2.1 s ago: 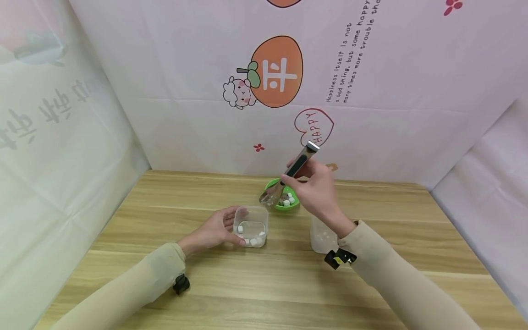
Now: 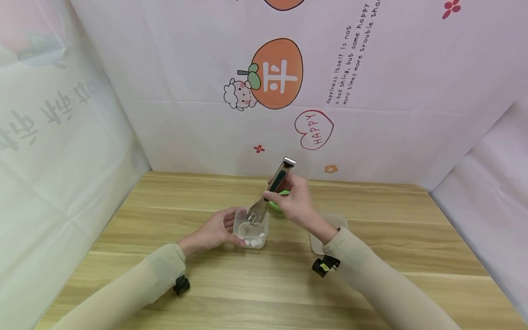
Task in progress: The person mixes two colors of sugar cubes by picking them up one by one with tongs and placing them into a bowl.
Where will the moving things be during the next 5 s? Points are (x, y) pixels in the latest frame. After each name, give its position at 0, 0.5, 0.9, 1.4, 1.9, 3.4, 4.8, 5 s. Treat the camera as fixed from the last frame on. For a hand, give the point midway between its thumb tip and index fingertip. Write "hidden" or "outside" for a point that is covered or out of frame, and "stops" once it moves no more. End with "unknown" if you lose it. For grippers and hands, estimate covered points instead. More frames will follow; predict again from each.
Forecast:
metal tongs with dark grips: (271, 191) (296, 170) (302, 169) (302, 170) (280, 178) (260, 201) (298, 168) (300, 170)
right hand: (272, 189) (299, 167) (306, 163) (306, 165) (280, 179) (262, 201) (300, 164) (302, 166)

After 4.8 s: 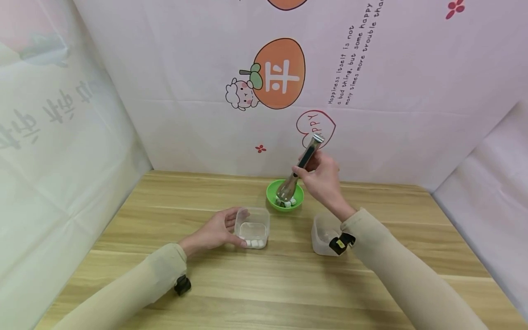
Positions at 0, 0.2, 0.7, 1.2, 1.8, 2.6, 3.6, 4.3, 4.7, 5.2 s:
metal tongs with dark grips: (300, 168) (302, 170) (291, 172) (261, 200) (255, 202) (262, 202) (293, 170) (303, 170) (291, 170) (269, 191)
right hand: (302, 165) (304, 166) (292, 170) (261, 201) (254, 203) (263, 202) (295, 167) (306, 166) (293, 169) (271, 189)

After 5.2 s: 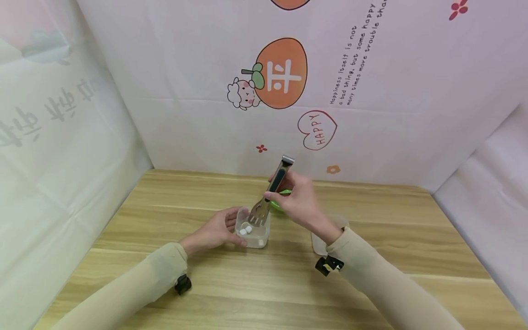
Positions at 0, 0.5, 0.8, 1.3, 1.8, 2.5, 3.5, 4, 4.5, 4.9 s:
metal tongs with dark grips: (271, 191) (264, 200) (263, 200) (270, 192) (297, 169) (311, 167) (265, 201) (256, 205) (258, 202) (273, 189)
white sugar cube: (248, 229) (249, 229) hidden hidden hidden (280, 196) hidden hidden hidden hidden
right hand: (272, 189) (266, 199) (265, 198) (271, 189) (299, 168) (314, 164) (266, 200) (257, 205) (259, 201) (273, 187)

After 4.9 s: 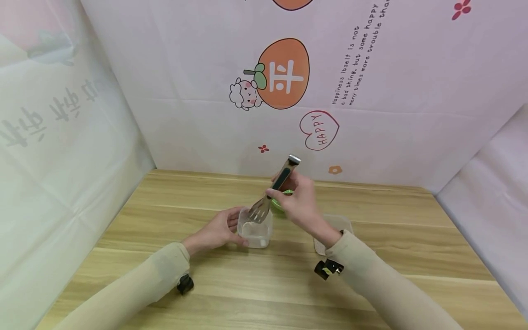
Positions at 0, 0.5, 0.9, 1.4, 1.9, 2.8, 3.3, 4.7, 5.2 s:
metal tongs with dark grips: (275, 189) (299, 168) (302, 168) (296, 167) (267, 194) (259, 200) (266, 199) (304, 169) (316, 168)
right hand: (275, 187) (300, 165) (303, 164) (297, 164) (267, 194) (261, 199) (267, 198) (307, 166) (318, 165)

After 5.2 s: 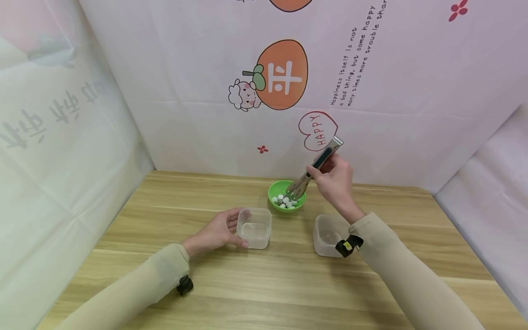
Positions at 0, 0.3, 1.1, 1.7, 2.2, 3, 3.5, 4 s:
metal tongs with dark grips: (314, 169) (313, 169) (313, 178) (312, 194) (310, 202) (312, 207) (311, 210) (323, 221)
left hand: (253, 226) (252, 226) (252, 226) (249, 224) (242, 211) (235, 200) stops
right hand: (317, 166) (316, 168) (315, 175) (311, 192) (309, 199) (311, 207) (318, 209) (332, 215)

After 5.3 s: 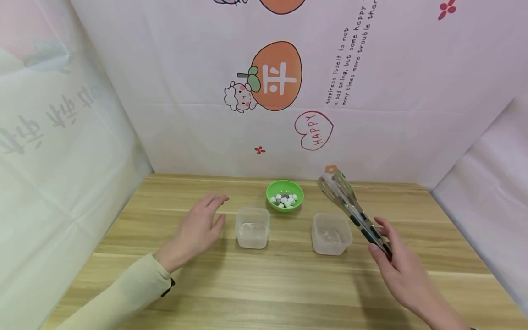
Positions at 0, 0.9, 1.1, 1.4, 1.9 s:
metal tongs with dark grips: (356, 214) (389, 234) (390, 237) (390, 241) (388, 246)
right hand: (376, 230) (408, 250) (409, 253) (410, 255) (410, 264)

